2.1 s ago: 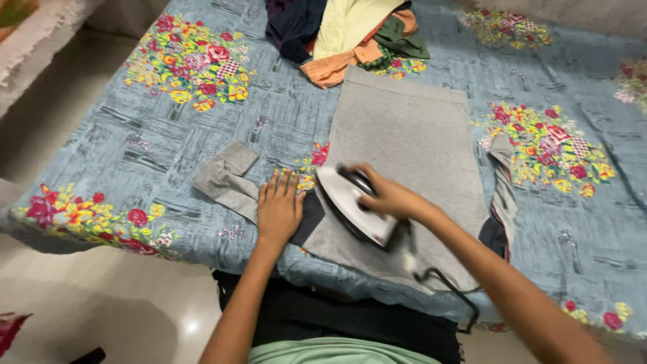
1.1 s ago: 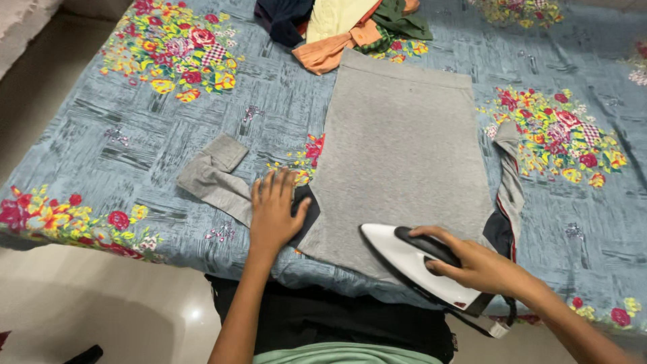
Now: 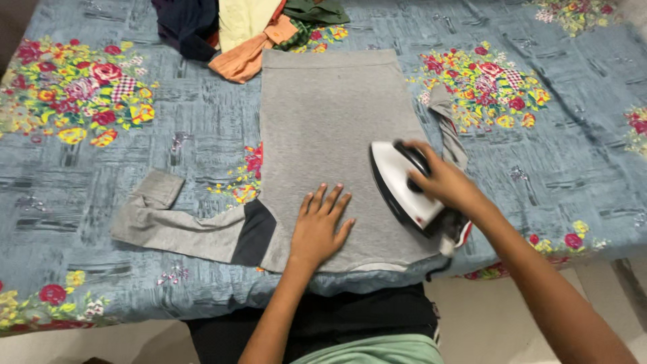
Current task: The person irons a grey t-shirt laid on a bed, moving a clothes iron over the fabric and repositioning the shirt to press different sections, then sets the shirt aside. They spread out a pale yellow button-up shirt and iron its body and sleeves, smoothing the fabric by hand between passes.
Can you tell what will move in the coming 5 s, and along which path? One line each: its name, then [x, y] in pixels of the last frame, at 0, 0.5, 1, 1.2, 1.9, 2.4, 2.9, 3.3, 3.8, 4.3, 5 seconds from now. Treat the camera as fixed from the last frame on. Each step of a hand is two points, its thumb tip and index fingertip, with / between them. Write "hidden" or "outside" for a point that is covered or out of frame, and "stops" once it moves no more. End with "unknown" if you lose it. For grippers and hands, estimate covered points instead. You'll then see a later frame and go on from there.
white and black clothes iron: [409, 189] [447, 222] [422, 171] [414, 145] [397, 82] [390, 86] [358, 84] [347, 64] [315, 98] [290, 60] [318, 105]
left hand: [351, 221]/[347, 194] [356, 218]/[349, 192] [387, 211]/[384, 181] [378, 181]/[370, 157] [356, 126]/[351, 102] [341, 126]/[333, 100] [287, 118]/[283, 98] [287, 115]/[282, 96] [286, 114]/[273, 94] [282, 113]/[271, 95] [280, 113]/[269, 94]
right hand: [409, 176]/[409, 145] [445, 214]/[443, 180] [417, 155]/[421, 130] [409, 129]/[412, 103] [395, 65]/[400, 41] [391, 76]/[395, 48] [353, 68]/[354, 45] [342, 44]/[345, 17] [310, 85]/[307, 61] [280, 38]/[281, 9] [312, 92]/[310, 67]

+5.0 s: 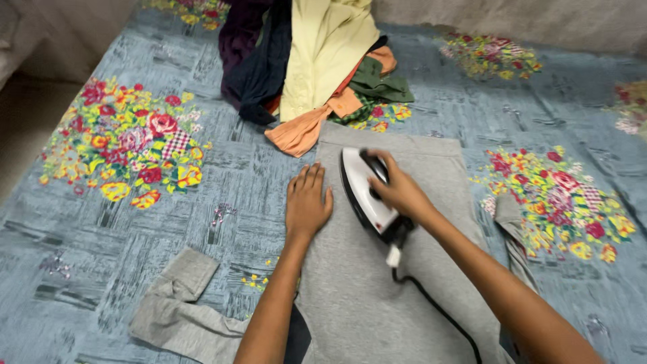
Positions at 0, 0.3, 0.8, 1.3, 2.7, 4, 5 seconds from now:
white and black clothes iron: [372, 194] [348, 152] [406, 274] [352, 185] outside [642, 274] outside
left hand: [329, 189]/[320, 167] [326, 187]/[320, 165] [334, 211]/[325, 181] [335, 236]/[328, 210] [330, 323]/[316, 291] [504, 363]/[499, 322] [511, 359]/[510, 318]
right hand: [369, 180]/[371, 153] [338, 132]/[342, 106] [399, 260]/[396, 224] [346, 166]/[348, 135] outside/[401, 318] [618, 313]/[633, 306] [558, 351]/[574, 338]

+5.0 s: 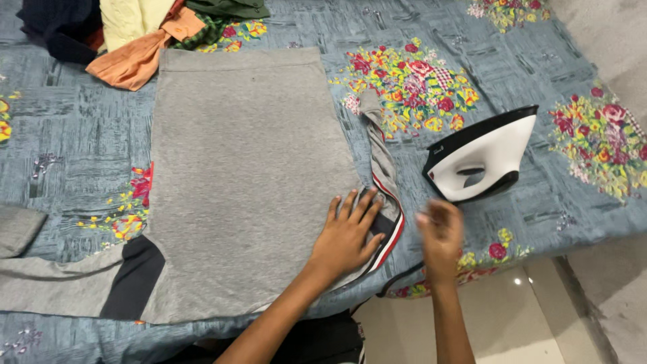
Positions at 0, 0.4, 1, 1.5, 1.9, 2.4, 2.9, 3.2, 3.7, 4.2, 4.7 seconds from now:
grey long-sleeved t-shirt: [248, 177] [248, 177] [248, 177] [248, 177] [239, 184] [260, 191] [259, 185] [264, 183] [266, 185] [267, 180] [262, 162]
left hand: [380, 235]/[377, 200] [364, 204]/[359, 186] [373, 188]/[373, 185] [372, 143]/[365, 133] [292, 131]/[275, 108] [258, 170]/[241, 150] [273, 181]/[257, 160] [256, 171]/[244, 157] [236, 131]/[223, 129] [201, 60]/[192, 47] [200, 76]/[199, 65]
right hand: [420, 218]/[432, 203] [421, 176]/[420, 172] [389, 200]/[384, 188] [377, 206]/[374, 197] [353, 224]/[354, 209] [363, 208]/[356, 204] [361, 189]/[362, 180] [292, 152]/[293, 144] [282, 162]/[285, 153] [301, 149]/[306, 140] [309, 159]/[312, 156]

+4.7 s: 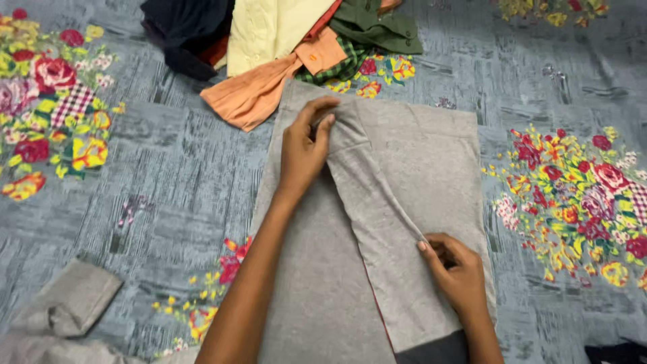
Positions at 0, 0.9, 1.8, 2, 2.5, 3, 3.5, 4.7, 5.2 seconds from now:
white and black clothes iron: [619, 355] [619, 355] [619, 355] outside outside [432, 264] [444, 286] [364, 177] [407, 211]
grey long-sleeved t-shirt: [369, 243] [355, 255] [351, 241] stops
left hand: [327, 119]/[329, 104] outside/[418, 327] outside outside outside/[406, 351] outside/[410, 347] [392, 333]/[384, 277] [382, 329]/[377, 286] [374, 317]/[373, 282]
right hand: [421, 246]/[423, 240] [431, 225]/[430, 212] outside [646, 359]/outside outside/[500, 337] [429, 238]/[437, 190] [451, 272]/[456, 221] [370, 163]/[372, 117] [406, 199]/[397, 146]

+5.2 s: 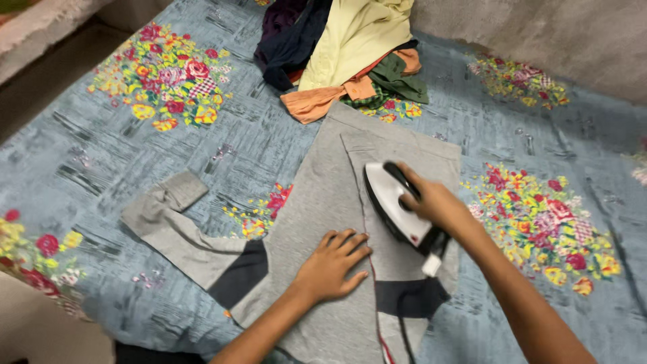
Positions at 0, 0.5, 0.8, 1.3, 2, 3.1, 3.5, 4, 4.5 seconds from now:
white and black clothes iron: [402, 205] [404, 211] [406, 216] [402, 232] [429, 289] [413, 229] [415, 260] [421, 271] [451, 252]
left hand: [366, 276]/[369, 251] [361, 272]/[365, 247] [361, 272]/[366, 248] [366, 276]/[370, 253] [370, 282]/[378, 255] [371, 279]/[379, 254] [371, 275]/[378, 251] [366, 276]/[375, 254] [383, 284]/[390, 252]
right hand: [403, 198]/[402, 160] [403, 201]/[408, 166] [403, 207]/[409, 171] [406, 226]/[411, 190] [436, 283]/[446, 244] [418, 221]/[430, 187] [422, 251]/[427, 211] [425, 262]/[434, 223] [480, 237]/[464, 240]

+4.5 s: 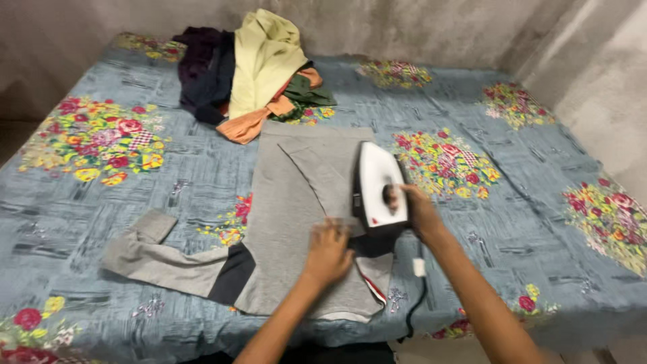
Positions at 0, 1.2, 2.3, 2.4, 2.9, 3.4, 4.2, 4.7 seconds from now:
white and black clothes iron: [380, 192] [471, 216] [368, 246] stops
grey long-sleeved t-shirt: [313, 214] [313, 214] [324, 213] [324, 217] [324, 214] [333, 215] [324, 225] [327, 232]
left hand: [350, 253]/[346, 225] [412, 284]/[411, 258] [142, 244]/[119, 250] [144, 244]/[109, 252] [138, 236]/[129, 231] [262, 242]/[259, 222] [271, 209]/[268, 205] [317, 169]/[312, 157]
right hand: [401, 183]/[392, 190] [451, 247]/[453, 242] [230, 298]/[227, 271] [218, 303]/[215, 275] [225, 296]/[222, 277] [242, 291]/[240, 283] [312, 204]/[313, 194] [362, 138]/[363, 142]

